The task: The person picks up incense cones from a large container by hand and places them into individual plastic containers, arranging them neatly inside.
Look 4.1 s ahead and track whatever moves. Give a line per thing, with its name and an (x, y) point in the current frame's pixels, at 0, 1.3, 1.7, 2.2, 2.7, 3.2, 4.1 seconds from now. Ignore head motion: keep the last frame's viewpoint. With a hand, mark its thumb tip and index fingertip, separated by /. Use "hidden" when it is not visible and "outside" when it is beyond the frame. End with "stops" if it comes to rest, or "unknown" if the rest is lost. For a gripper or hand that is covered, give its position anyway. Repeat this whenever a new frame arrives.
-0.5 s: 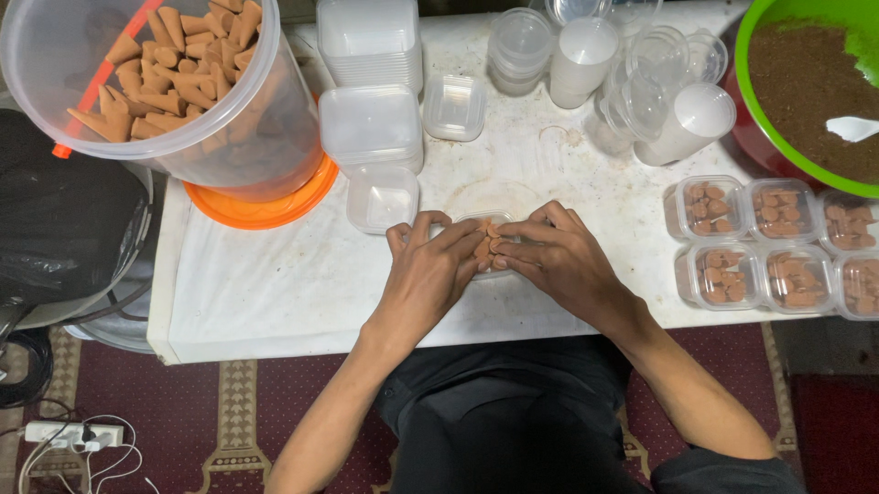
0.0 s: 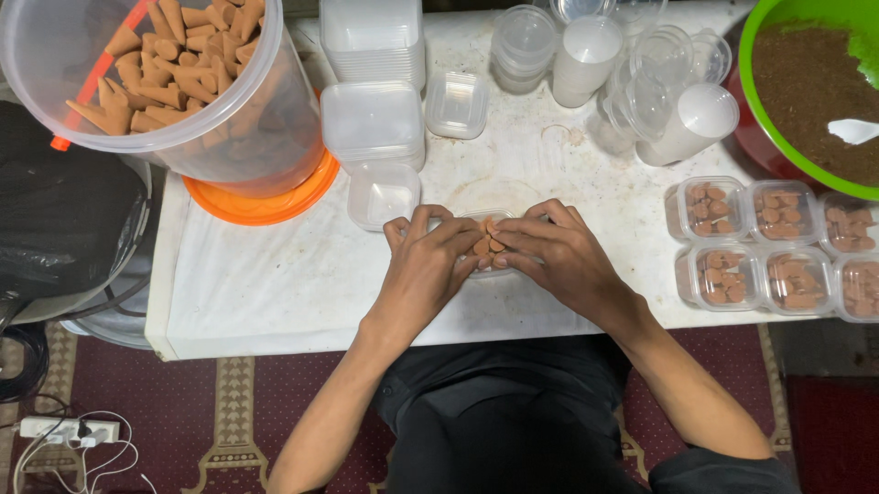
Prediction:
clear square plastic lid: (456, 103) (456, 103) (456, 103) (456, 103) (456, 103) (455, 103) (494, 159)
left hand: (477, 262)/(481, 238) (480, 265)/(477, 253) (475, 261)/(478, 250) (478, 260)/(483, 242) (482, 254)/(482, 238) (474, 246)/(470, 222) (460, 241)/(454, 209)
right hand: (501, 257)/(492, 239) (504, 261)/(496, 247) (503, 260)/(497, 249) (506, 261)/(501, 249) (507, 251)/(500, 240) (481, 137)/(475, 128) (538, 124)/(524, 122)

